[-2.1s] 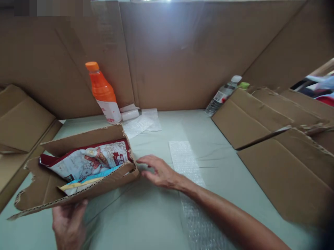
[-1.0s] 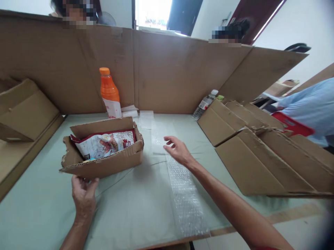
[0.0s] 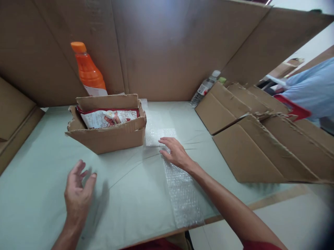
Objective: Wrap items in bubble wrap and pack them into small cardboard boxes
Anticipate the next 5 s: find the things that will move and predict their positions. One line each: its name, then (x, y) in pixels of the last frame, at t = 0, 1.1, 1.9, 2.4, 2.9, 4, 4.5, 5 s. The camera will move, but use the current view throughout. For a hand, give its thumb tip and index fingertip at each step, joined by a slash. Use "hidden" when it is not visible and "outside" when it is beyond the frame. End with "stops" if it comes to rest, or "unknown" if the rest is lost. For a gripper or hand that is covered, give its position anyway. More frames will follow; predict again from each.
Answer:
shorter bubble wrap strip: (158, 138) (152, 182) (149, 189) (148, 185) (148, 181) (145, 186) (137, 195) (134, 209)
longer bubble wrap strip: (181, 186) (181, 186) (183, 161) (123, 88) (118, 122) stops
left hand: (98, 170)/(83, 160) (137, 210)/(139, 188) (132, 212)/(137, 214) unknown
right hand: (161, 150)/(157, 142) (157, 190)/(151, 191) (178, 137)/(176, 135) (137, 95)/(134, 95) (151, 115)/(148, 109) (150, 205)/(142, 202) (148, 215)/(142, 208) (143, 202)/(140, 196)

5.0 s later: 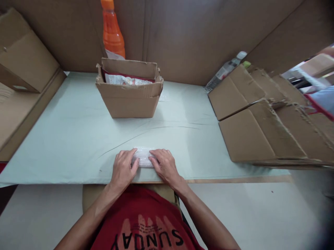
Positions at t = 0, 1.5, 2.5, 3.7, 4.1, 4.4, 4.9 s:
small cardboard box with white and blue snack bags: (130, 90) (136, 89) (134, 122) (163, 127) (212, 106) (232, 96) (240, 92)
shorter bubble wrap strip: (144, 158) (173, 145) (129, 127) (156, 132) hidden hidden hidden
left hand: (137, 158)/(137, 150) (124, 91)/(130, 89) (112, 151)/(111, 137) (142, 140)/(134, 135) (187, 114)/(173, 101) (210, 113)/(204, 100) (206, 119)/(209, 108)
right hand: (150, 156)/(148, 153) (173, 143)/(169, 142) (140, 120)/(135, 118) unknown

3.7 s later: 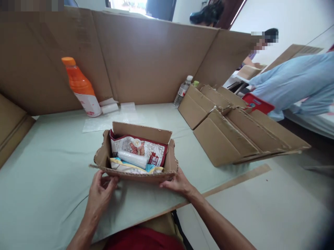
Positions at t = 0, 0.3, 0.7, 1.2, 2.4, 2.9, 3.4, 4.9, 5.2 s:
small cardboard box with white and blue snack bags: (137, 154) (173, 125) (187, 112) (191, 108) (186, 108) stops
small cardboard box with red snack bags: (9, 122) hidden hidden hidden outside (10, 151) (53, 176) hidden (97, 155)
longer bubble wrap strip: (107, 124) (107, 124) (107, 124) (107, 124) (107, 124) (107, 124) (107, 124) (159, 138) (157, 141)
left hand: (117, 174)/(111, 169) (158, 134)/(145, 124) (179, 127)/(172, 116) (178, 133)/(178, 122) outside outside/(1, 170) (29, 214)/(20, 201) unknown

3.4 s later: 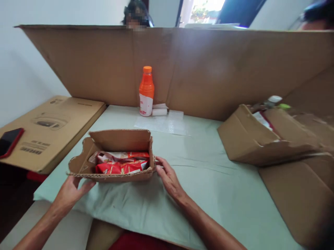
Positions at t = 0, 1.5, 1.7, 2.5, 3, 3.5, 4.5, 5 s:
small cardboard box with red snack bags: (117, 158) hidden (142, 153) (149, 131) (149, 133) (148, 127) (152, 131) (152, 131)
longer bubble wrap strip: (159, 125) (208, 161) (206, 165) (206, 165) (195, 166) (201, 162) (192, 195) (186, 189)
right hand: (157, 167)/(153, 158) (230, 168)/(235, 166) (198, 183)/(201, 169) (180, 160)/(177, 149) (205, 190)/(205, 190) (169, 150)/(169, 137) (205, 242)/(194, 239) (197, 238)/(189, 223)

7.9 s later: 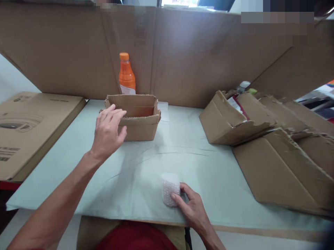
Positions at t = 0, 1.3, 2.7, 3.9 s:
small cardboard box with red snack bags: (133, 119) (133, 119) (175, 161) (264, 169)
longer bubble wrap strip: (171, 190) (161, 150) stops
right hand: (173, 192)/(171, 189) (167, 143)/(160, 137) unknown

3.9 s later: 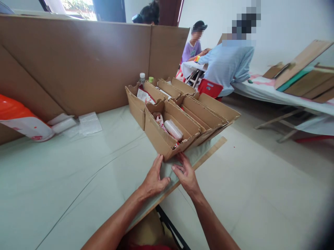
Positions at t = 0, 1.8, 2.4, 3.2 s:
longer bubble wrap strip: (173, 130) (172, 120) (120, 181) (129, 172)
left hand: (169, 181)/(163, 156) (133, 201)/(135, 190) (123, 182)/(120, 168) (141, 182)/(138, 159)
right hand: (173, 165)/(177, 151) (177, 121)/(176, 119) (195, 110)/(196, 115) (206, 102)/(207, 104)

